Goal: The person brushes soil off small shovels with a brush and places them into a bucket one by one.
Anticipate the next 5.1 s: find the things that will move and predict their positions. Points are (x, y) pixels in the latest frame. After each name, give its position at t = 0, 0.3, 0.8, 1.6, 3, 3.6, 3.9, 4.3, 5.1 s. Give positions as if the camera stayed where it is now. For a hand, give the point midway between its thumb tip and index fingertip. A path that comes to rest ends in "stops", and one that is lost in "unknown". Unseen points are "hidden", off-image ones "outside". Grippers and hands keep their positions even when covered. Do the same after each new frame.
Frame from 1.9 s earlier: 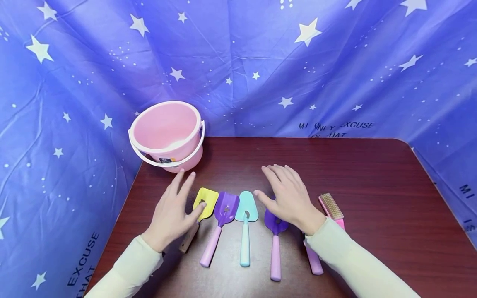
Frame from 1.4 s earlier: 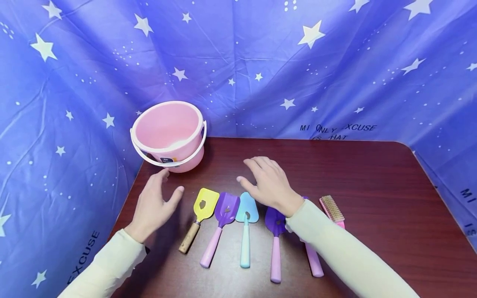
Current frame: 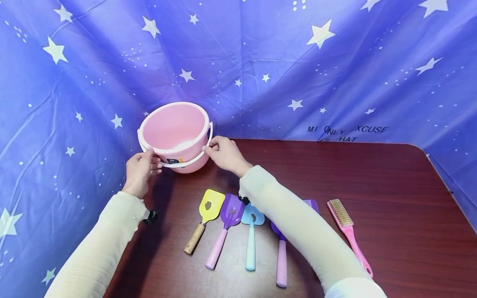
pink plastic bucket: (175, 137) (175, 136) (175, 136) (177, 137) (191, 141) (199, 142) (202, 142) (207, 143) (217, 145)
left hand: (158, 151) (159, 149) (161, 149) (163, 151) (175, 154) (183, 156) (187, 157) (193, 158) (202, 160)
right hand: (212, 147) (207, 144) (203, 141) (204, 144) (220, 150) (229, 150) (233, 151) (239, 152) (250, 155)

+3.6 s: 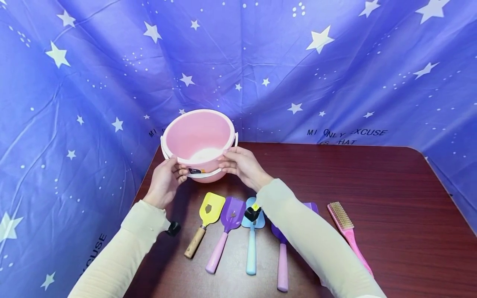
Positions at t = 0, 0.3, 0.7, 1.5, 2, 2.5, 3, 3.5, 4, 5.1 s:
pink plastic bucket: (200, 145) (203, 145) (208, 146) (217, 147) (223, 148) (230, 148) (235, 149) (243, 151) (249, 150) (264, 150)
left hand: (184, 159) (187, 159) (193, 161) (203, 163) (208, 163) (215, 164) (221, 165) (228, 166) (236, 166) (252, 166)
right hand: (229, 153) (233, 154) (239, 155) (250, 158) (256, 159) (264, 159) (271, 159) (278, 162) (286, 162) (303, 161)

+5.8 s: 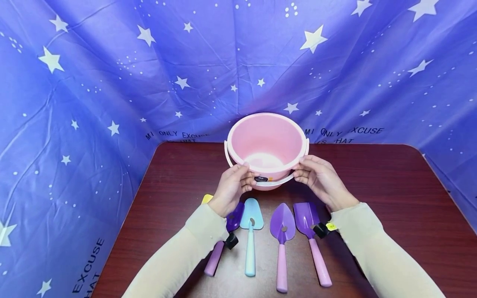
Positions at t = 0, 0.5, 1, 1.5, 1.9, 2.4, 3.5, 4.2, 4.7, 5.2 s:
left hand: (256, 167) (257, 167) (256, 169) (251, 178) (246, 184) (242, 195) (224, 207) (215, 212) (209, 214) (205, 221)
right hand: (307, 160) (308, 160) (308, 160) (303, 170) (299, 176) (302, 182) (310, 196) (319, 204) (325, 209) (333, 213)

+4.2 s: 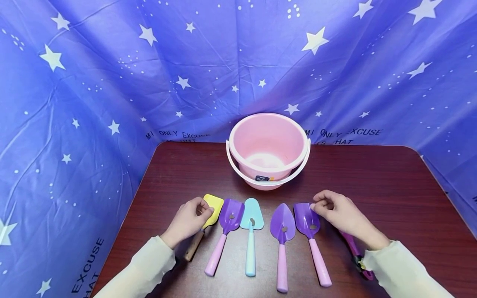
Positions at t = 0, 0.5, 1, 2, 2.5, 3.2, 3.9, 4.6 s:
pink scrub brush: (350, 241) (350, 241) (350, 241) (350, 241) (346, 234) (345, 233) (348, 233) (352, 227)
left hand: (216, 212) (209, 214) (206, 221) (204, 230) (205, 235) (204, 239) (203, 239) (200, 237)
right hand: (320, 205) (325, 209) (333, 213) (351, 232) (355, 239) (357, 245) (362, 245) (363, 236)

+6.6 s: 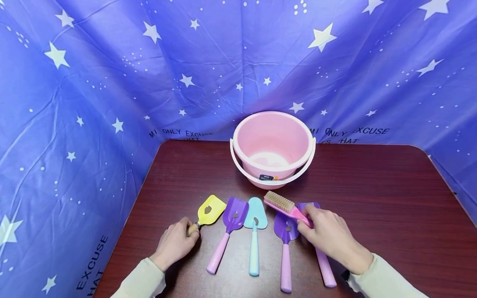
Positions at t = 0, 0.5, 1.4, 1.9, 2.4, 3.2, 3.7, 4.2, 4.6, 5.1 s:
pink scrub brush: (300, 216) (274, 215) (240, 212) (232, 214) (225, 216) (222, 219) (225, 216) (231, 206) (226, 209) (218, 220)
right hand: (310, 223) (283, 221) (252, 219) (240, 220) (231, 222) (227, 224) (230, 220) (239, 213) (233, 216) (224, 226)

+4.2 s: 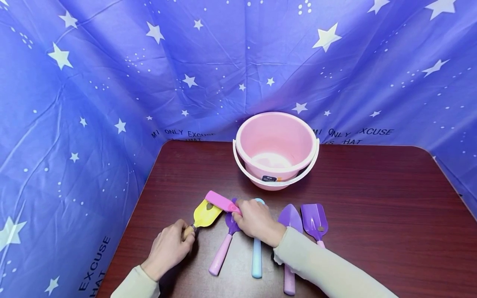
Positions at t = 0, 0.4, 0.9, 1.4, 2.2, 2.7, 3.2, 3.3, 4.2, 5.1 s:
yellow shovel with wooden handle: (197, 224) (196, 224) (196, 224) (196, 224) (194, 226) (192, 227) (188, 227) (188, 227) (187, 222) (189, 218)
pink scrub brush: (234, 208) (229, 210) (221, 222) (223, 221) (228, 216) (231, 211) (235, 204) (236, 204) (234, 207) (224, 220)
right hand: (242, 214) (236, 217) (227, 227) (228, 224) (235, 222) (239, 217) (243, 211) (244, 210) (244, 214) (233, 226)

